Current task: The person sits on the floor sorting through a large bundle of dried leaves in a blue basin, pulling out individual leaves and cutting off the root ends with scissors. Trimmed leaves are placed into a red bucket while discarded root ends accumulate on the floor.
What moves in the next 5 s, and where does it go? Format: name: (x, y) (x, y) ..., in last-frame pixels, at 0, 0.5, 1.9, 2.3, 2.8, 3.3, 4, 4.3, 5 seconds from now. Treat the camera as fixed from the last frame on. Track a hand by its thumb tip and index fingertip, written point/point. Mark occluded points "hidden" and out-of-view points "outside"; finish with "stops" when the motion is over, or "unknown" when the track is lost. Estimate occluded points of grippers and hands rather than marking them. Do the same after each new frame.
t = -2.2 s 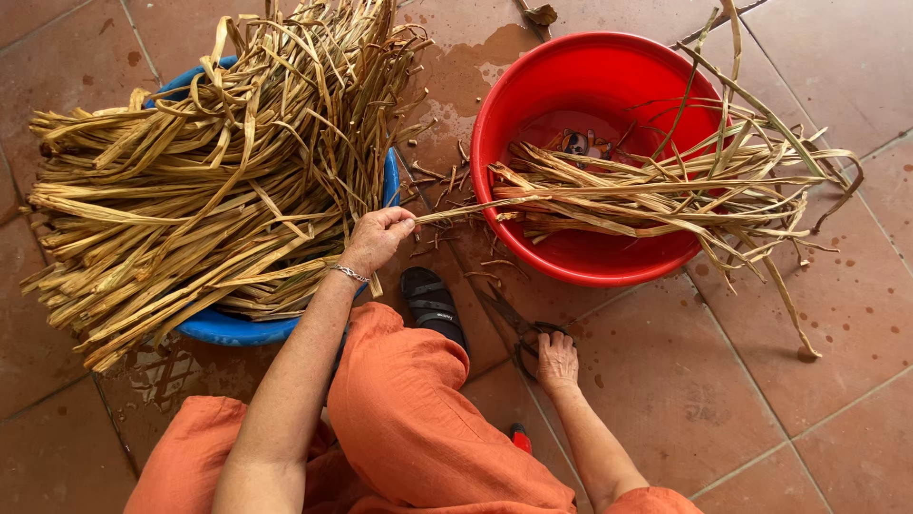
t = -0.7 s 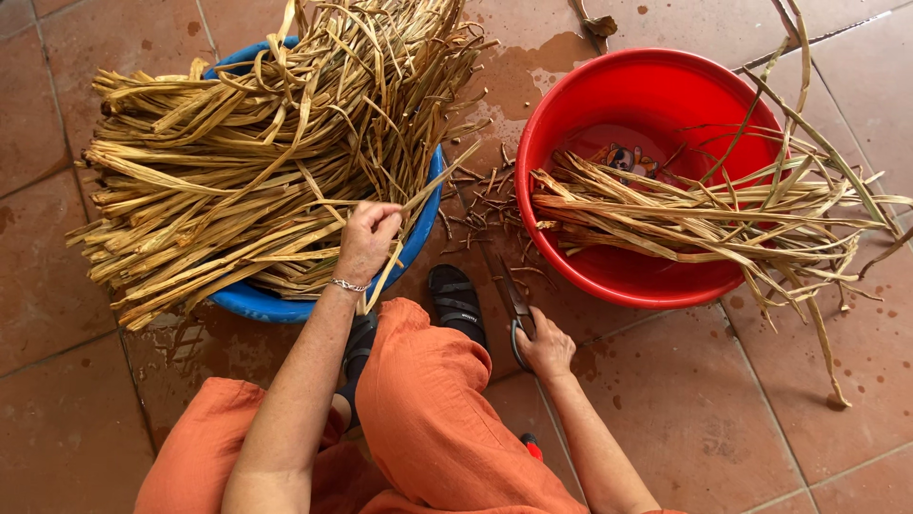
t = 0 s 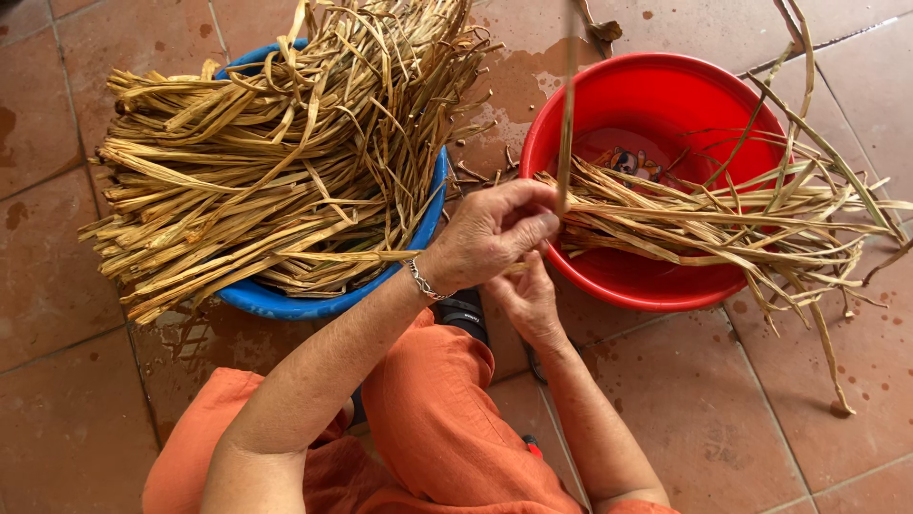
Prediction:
black scissors: (532, 354) (532, 354) (530, 323) (535, 324) (490, 291) (501, 281) (463, 258) stops
long dried leaf: (562, 193) (652, 215) hidden hidden hidden hidden hidden hidden hidden
long dried leaf: hidden hidden (437, 248) (448, 249) (453, 255) (452, 260) (428, 220) (425, 212) (360, 137)
left hand: (553, 222)/(562, 202) (405, 204)/(409, 197) (451, 245)/(449, 246) (459, 246)/(457, 246) (465, 253)/(462, 254) (467, 256)/(465, 257) (431, 217)/(434, 215) (431, 207)/(437, 209) (356, 167)/(371, 186)
right hand: (491, 274)/(504, 240) (871, 232)/(845, 225) (549, 362)/(558, 337) (541, 341)/(546, 337) (514, 306)/(492, 310) (505, 287)/(499, 299) (499, 274)/(501, 262) (434, 191)/(421, 189) (363, 18)/(351, 42)

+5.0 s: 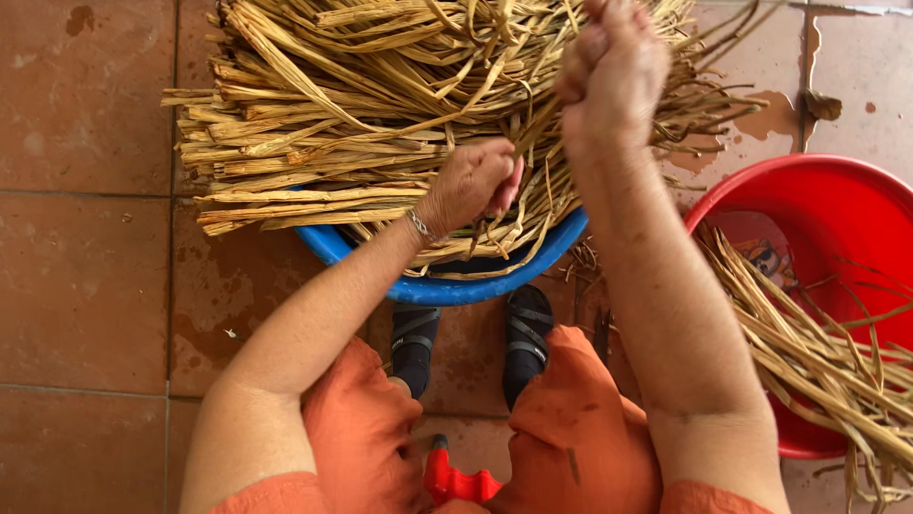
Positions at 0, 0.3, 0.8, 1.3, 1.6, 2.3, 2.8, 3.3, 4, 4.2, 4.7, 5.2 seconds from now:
long dried leaf: (534, 131) (570, 120) (653, 156) (560, 75) (483, 228) (474, 229) (512, 160) (528, 170) (586, 174) (586, 176) (541, 168) (465, 240)
left hand: (509, 161)/(513, 187) (503, 179)/(507, 202) (504, 236)/(504, 254) (454, 154)/(459, 152) (440, 244)/(447, 238) (441, 245)/(446, 245) (483, 211)/(493, 224) (495, 208)/(497, 225) (480, 239)/(482, 255) (465, 246)/(471, 259) (420, 245)/(410, 250) (432, 242)/(430, 241)
right hand: outside/(591, 17) outside (839, 5)/(857, 24) (694, 82)/(733, 41) (504, 243)/(495, 201) (505, 219)/(498, 210) (532, 130)/(500, 144) (585, 81)/(572, 100) (753, 54)/(732, 76) (780, 54)/(754, 76) (521, 197)/(520, 189) (489, 244)/(484, 231)

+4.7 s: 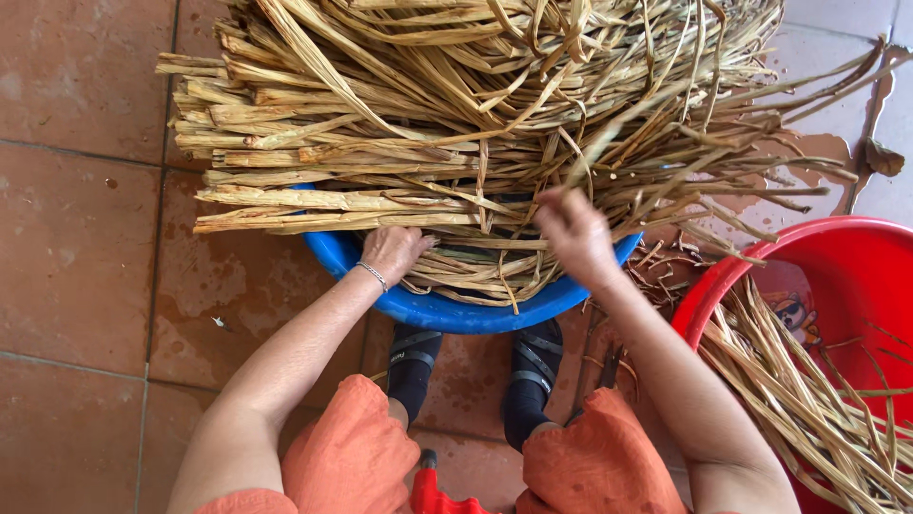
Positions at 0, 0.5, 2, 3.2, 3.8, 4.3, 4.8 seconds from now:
long dried leaf: (571, 183) (476, 244) hidden hidden hidden hidden hidden
long dried leaf: hidden hidden (449, 234) (518, 253) (488, 292) (498, 318) (527, 315)
left hand: (429, 245)/(417, 247) (441, 241)/(438, 238) (415, 218)/(413, 221) (438, 238)/(435, 242) (614, 246)/(626, 232) (637, 257)/(643, 256) (671, 239)/(657, 262)
right hand: (547, 214)/(546, 205) (501, 252)/(497, 236) (775, 414)/(764, 431) (723, 241)/(737, 219) (656, 253)/(655, 239) (704, 262)/(705, 237) (728, 232)/(696, 228)

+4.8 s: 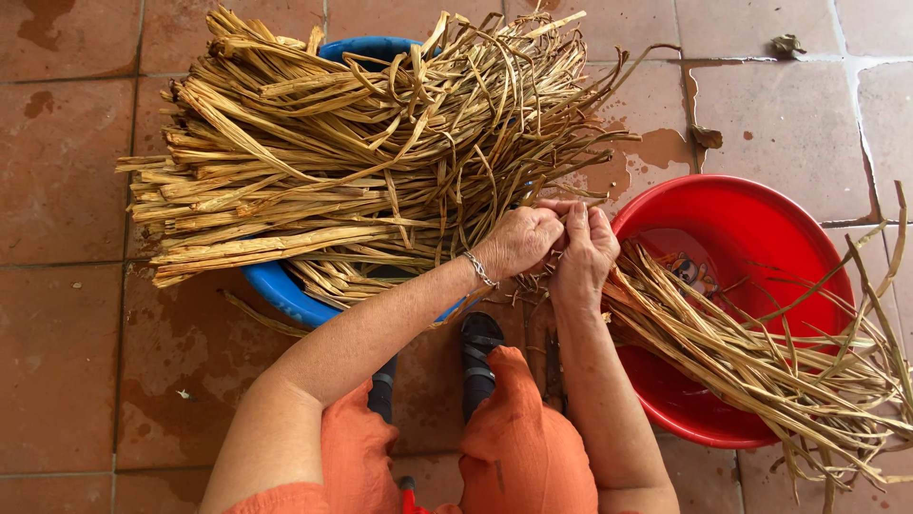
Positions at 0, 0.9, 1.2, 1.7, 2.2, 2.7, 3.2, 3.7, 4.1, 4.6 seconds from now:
long dried leaf: (459, 311) (557, 201) (585, 194) (600, 198) (510, 149) (499, 122) (546, 182) (554, 208) (543, 203) (471, 207)
left hand: (555, 222)/(554, 244) (507, 220)/(501, 241) (489, 221)/(483, 244) (468, 228)/(463, 252) (465, 183)/(468, 199) (484, 130)/(489, 162) (480, 216)/(478, 237) (433, 263)/(429, 279) (406, 270)/(417, 278) (370, 279)/(386, 256)
right hand: (584, 201)/(562, 204) (709, 117)/(689, 116) (795, 102)/(776, 96) (895, 104)/(871, 102) (606, 137)/(563, 150) (541, 42)/(523, 49) (646, 93)/(638, 94) (706, 114)/(697, 112) (710, 92)/(690, 95) (452, 270)/(449, 254)

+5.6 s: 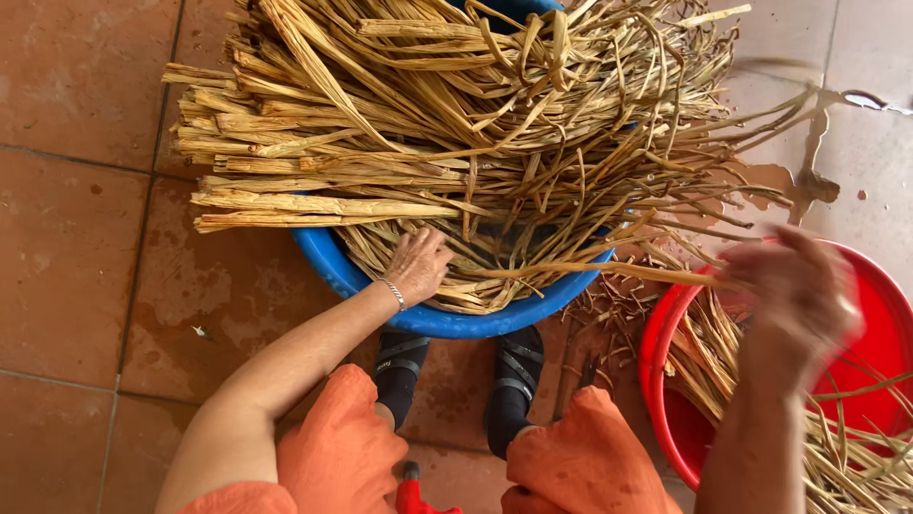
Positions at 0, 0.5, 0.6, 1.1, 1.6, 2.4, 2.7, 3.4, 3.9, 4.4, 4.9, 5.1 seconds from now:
long dried leaf: hidden hidden hidden hidden (486, 243) (552, 149) (532, 182) (590, 105) (619, 157) (639, 207) (595, 203) (609, 133)
left hand: (441, 271)/(447, 259) (464, 277)/(460, 271) (475, 289)/(471, 277) (457, 288)/(460, 288) (457, 261)/(456, 266) (436, 208)/(454, 198) (486, 209)/(485, 142) (582, 91)/(590, 108) (561, 195)/(555, 204) (533, 236)/(522, 249) (510, 228)/(500, 243) (528, 184)/(523, 210)

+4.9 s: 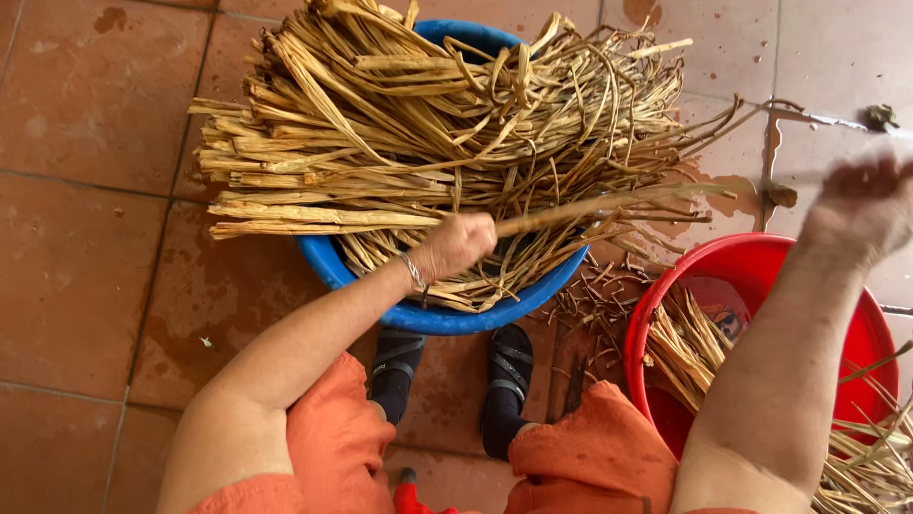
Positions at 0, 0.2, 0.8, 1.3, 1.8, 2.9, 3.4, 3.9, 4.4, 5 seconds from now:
long dried leaf: (571, 211) (576, 147) (569, 182) (600, 213) (588, 201) (470, 259) hidden hidden hidden hidden
long dried leaf: hidden hidden hidden hidden hidden hidden hidden (488, 293) (494, 247) (543, 230)
left hand: (495, 236)/(488, 251) (509, 195)/(506, 218) (537, 206)/(535, 230) (506, 252)/(500, 272) (438, 256)/(433, 268) (417, 282)/(427, 271) (453, 287)/(454, 279) (481, 305)/(475, 302) (479, 252)/(480, 258) (516, 247)/(519, 243)
right hand: outside/(906, 151) (705, 129)/(680, 146) (642, 106)/(616, 116) (746, 135)/(721, 131) (792, 121)/(763, 109) (499, 256)/(491, 249) unknown

